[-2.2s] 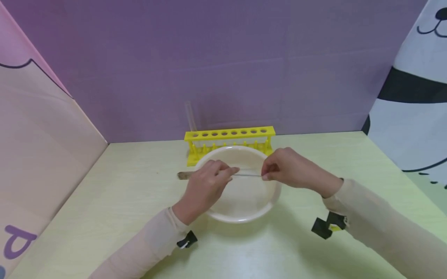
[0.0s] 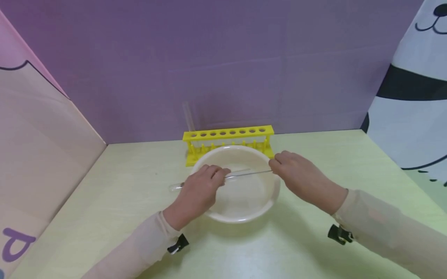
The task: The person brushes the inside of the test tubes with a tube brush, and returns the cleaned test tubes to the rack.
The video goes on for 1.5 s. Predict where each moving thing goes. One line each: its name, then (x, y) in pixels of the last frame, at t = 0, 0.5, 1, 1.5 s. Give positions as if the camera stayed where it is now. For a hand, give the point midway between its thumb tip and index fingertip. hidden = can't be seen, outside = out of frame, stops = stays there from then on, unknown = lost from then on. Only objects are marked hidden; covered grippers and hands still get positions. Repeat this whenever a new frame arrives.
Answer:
wire-handled tube brush: (228, 177) (231, 173) (234, 167) hidden
right hand: (277, 172) (284, 167) (289, 158) unknown

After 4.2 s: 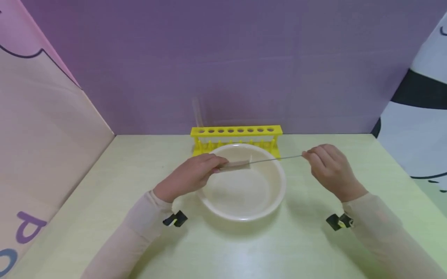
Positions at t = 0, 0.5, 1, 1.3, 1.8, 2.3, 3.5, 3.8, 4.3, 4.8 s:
clear glass test tube: (210, 167) (210, 169) (210, 171) (208, 170) (203, 169) (196, 169) (188, 167) stops
wire-handled tube brush: (256, 161) (258, 163) (259, 165) (259, 166) (262, 164) (268, 160) (278, 155) (282, 153) stops
left hand: (224, 168) (225, 170) (226, 172) (224, 171) (219, 171) (211, 168) (203, 167) (199, 166) (200, 165) (203, 165)
right hand: (310, 154) (310, 155) (311, 157) (311, 158) (316, 156) (322, 152) (333, 146) (338, 144) stops

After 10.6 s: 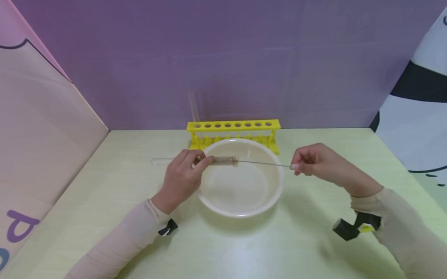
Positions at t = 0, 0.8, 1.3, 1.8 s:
clear glass test tube: (192, 161) (198, 163) (202, 164) hidden
left hand: (207, 159) (215, 159) (222, 161) unknown
right hand: (293, 170) (292, 164) (288, 162) unknown

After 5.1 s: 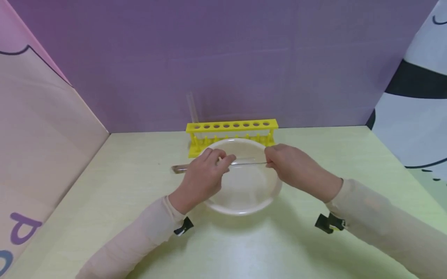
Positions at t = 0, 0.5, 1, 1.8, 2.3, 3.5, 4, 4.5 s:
clear glass test tube: (211, 166) (209, 168) (206, 168) (204, 171) (201, 173) (195, 175) (192, 175) (187, 176)
wire-handled tube brush: (222, 165) (226, 165) (229, 163) (234, 164) (239, 164) (252, 162) (258, 161) (262, 161)
left hand: (230, 162) (228, 163) (226, 164) (223, 167) (220, 169) (213, 173) (208, 173) (201, 172)
right hand: (270, 166) (274, 162) (280, 155) (288, 155) (292, 154) (307, 153) (314, 151) (318, 150)

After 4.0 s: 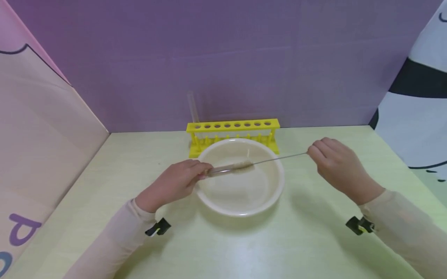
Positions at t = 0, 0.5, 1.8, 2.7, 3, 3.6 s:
clear glass test tube: (193, 176) (188, 176) (183, 173) stops
wire-handled tube brush: (260, 162) (264, 162) (276, 157) (279, 155) (278, 155) (273, 156)
left hand: (209, 174) (202, 173) (196, 172) stops
right hand: (317, 152) (321, 151) (331, 146) (335, 145) (333, 145) (328, 146)

